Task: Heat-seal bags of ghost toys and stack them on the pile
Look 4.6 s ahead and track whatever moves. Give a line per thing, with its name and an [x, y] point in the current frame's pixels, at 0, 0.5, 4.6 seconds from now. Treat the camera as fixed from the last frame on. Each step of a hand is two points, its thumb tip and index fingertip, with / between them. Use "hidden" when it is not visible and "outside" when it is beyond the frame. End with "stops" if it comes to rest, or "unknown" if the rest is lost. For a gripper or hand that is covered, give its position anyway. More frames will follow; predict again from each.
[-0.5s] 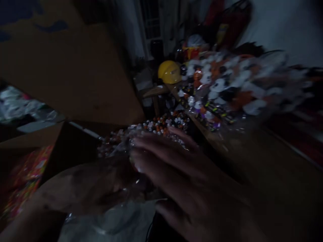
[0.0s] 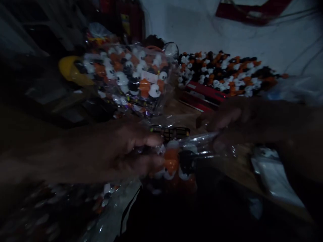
clear bag of ghost toys: [174, 161] [221, 153] [200, 126]
right hand: [215, 145]/[218, 154] [262, 136]/[261, 139] [239, 114]/[232, 118]

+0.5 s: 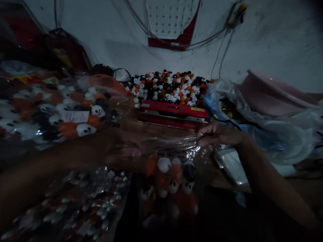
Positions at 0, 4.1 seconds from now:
clear bag of ghost toys: [169, 185] [164, 144]
left hand: [141, 151]/[140, 148] [148, 116]/[147, 118]
right hand: [200, 147]/[203, 148] [190, 121]/[188, 126]

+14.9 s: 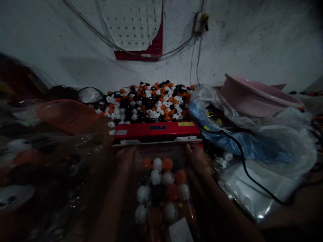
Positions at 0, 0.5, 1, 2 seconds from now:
clear bag of ghost toys: [163, 195] [162, 193] [158, 190] [159, 193]
left hand: [136, 147]/[134, 149] [133, 148]/[135, 154] [133, 146]/[130, 151] [130, 150]/[129, 151]
right hand: [188, 144]/[186, 150] [187, 147]/[186, 152] [183, 145]/[183, 149] [182, 140]/[185, 143]

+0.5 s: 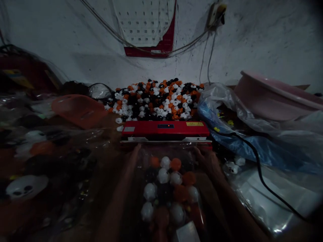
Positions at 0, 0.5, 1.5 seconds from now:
left hand: [140, 146]/[141, 152] [140, 144]/[137, 148] [137, 147]/[136, 149]
right hand: [195, 148]/[193, 153] [191, 146]/[191, 150] [191, 140]/[194, 144]

